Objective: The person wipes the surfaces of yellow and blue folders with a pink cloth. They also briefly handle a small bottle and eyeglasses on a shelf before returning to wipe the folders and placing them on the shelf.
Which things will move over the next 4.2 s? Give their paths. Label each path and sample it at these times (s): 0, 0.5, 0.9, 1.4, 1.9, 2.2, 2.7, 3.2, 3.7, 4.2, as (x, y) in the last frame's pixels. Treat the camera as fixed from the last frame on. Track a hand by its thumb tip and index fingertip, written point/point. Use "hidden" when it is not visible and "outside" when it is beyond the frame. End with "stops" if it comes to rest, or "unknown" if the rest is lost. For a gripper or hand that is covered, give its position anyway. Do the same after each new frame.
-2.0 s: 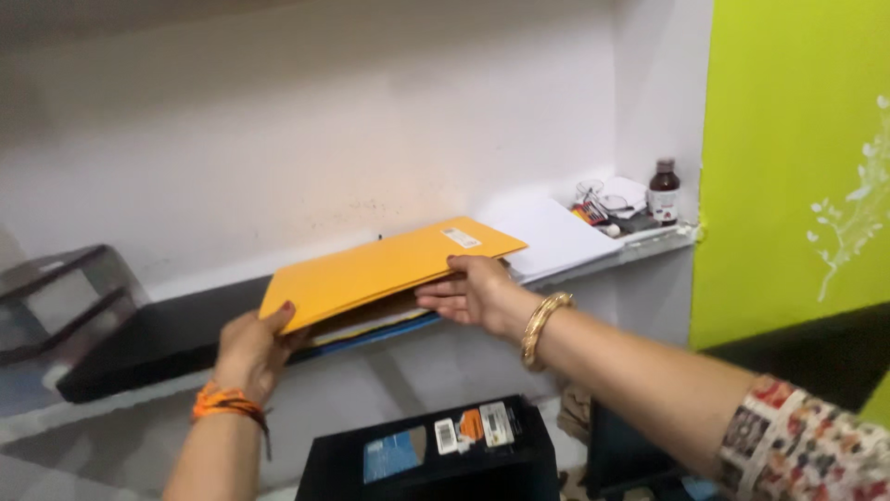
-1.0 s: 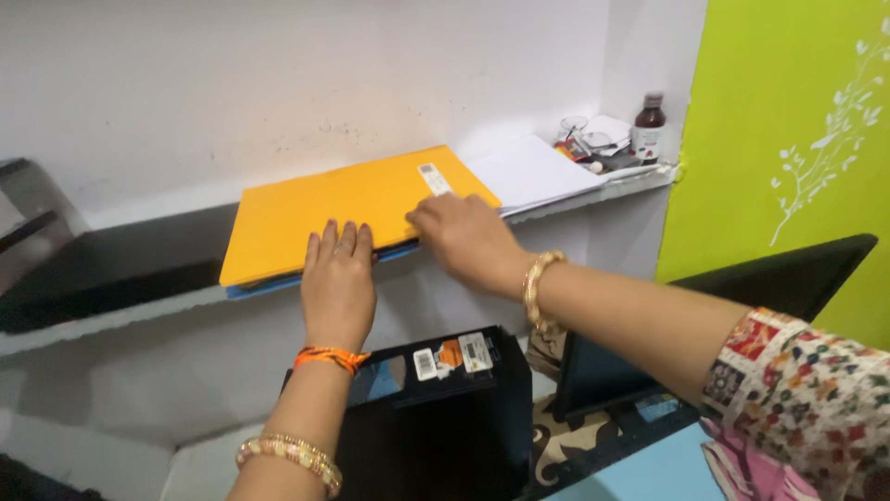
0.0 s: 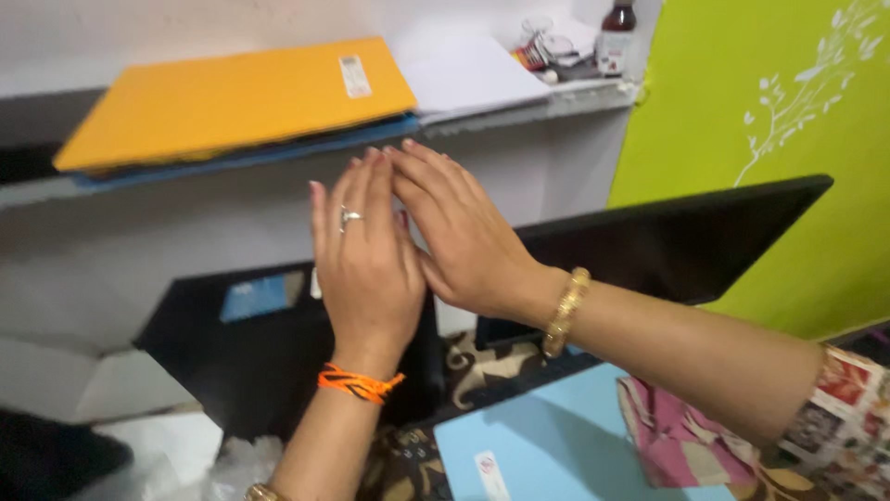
pink and white cloth: (681, 438) (692, 430) (696, 435) (597, 422) outside outside (631, 467) (533, 426) outside (511, 401)
left hand: (400, 213)/(382, 159) (571, 440)/(550, 402) (511, 468)/(463, 437) (510, 457)/(466, 428) (513, 456)/(466, 427) (515, 457)/(466, 426) (529, 471)/(478, 433) (522, 462)/(483, 443) (522, 459)/(511, 441) (529, 453)/(494, 438)
right hand: (408, 230)/(389, 166) (629, 446)/(609, 373) (650, 444)/(612, 384) (550, 462)/(523, 411) outside outside outside/(569, 472) (510, 427)/(463, 384) outside (501, 420)/(464, 410)

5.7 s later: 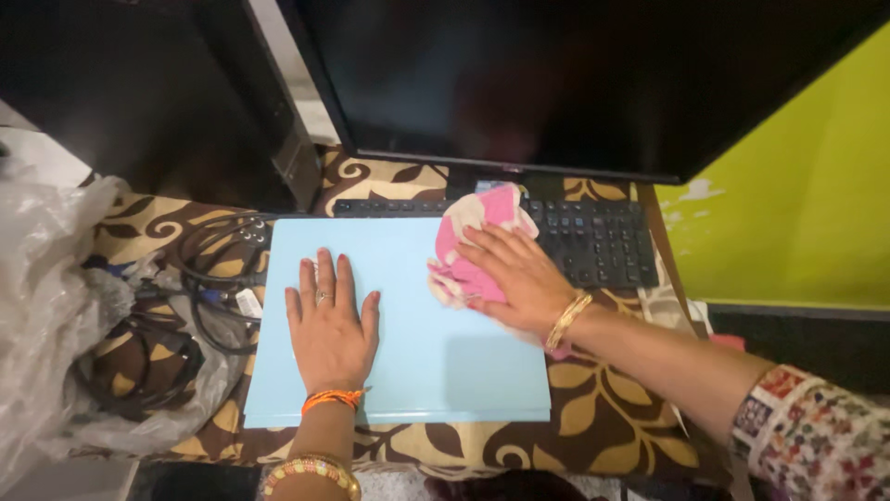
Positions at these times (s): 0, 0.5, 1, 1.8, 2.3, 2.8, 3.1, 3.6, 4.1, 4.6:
pink and white cloth: (484, 253) (461, 318) (420, 364) (400, 357) (376, 304) (445, 244) (415, 287) (329, 228) (353, 378) (334, 396)
left hand: (372, 292)/(335, 257) (369, 292)/(334, 257) (345, 283)/(341, 258) (337, 288)/(344, 265) (328, 294)/(323, 260) (346, 294)/(324, 262) (347, 296)/(324, 261) (348, 290)/(312, 265) (293, 269)/(298, 255) (331, 284)/(308, 264)
right hand: (468, 305)/(457, 245) (455, 387)/(425, 327) (434, 432)/(380, 387) (399, 429)/(361, 372) (367, 368)/(347, 315) (417, 273)/(412, 222) (433, 345)/(386, 305) (325, 248)/(291, 237) (386, 432)/(340, 418) (323, 441)/(309, 405)

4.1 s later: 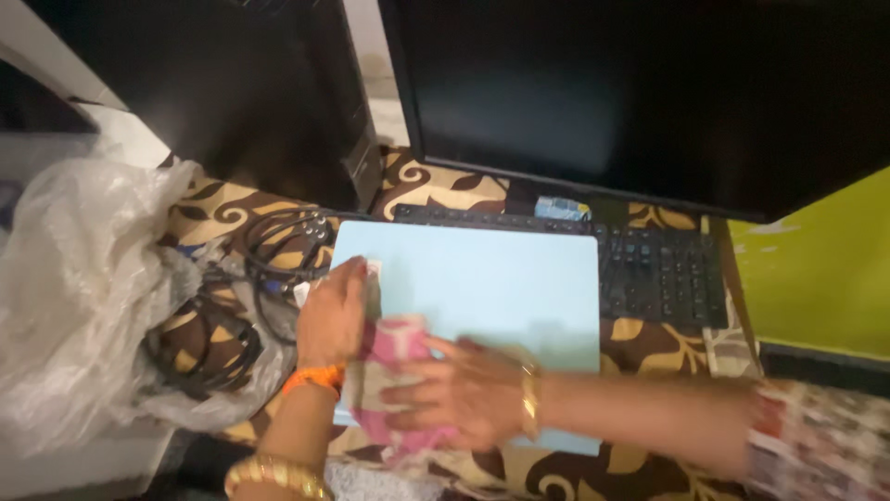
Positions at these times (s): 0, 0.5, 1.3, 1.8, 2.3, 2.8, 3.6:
pink and white cloth: (403, 390) (380, 404) (413, 273) (522, 328) (521, 362) (471, 391) (488, 377)
left hand: (356, 273)/(359, 258) (389, 291)/(366, 268) (390, 321)/(360, 267) (404, 307)/(365, 266) (417, 303)/(372, 266) stops
right hand: (431, 450)/(387, 429) (365, 449)/(355, 409) (408, 315)/(385, 269) (516, 392)/(490, 327) (526, 425)/(491, 381) (492, 465)/(451, 407) (510, 444)/(463, 412)

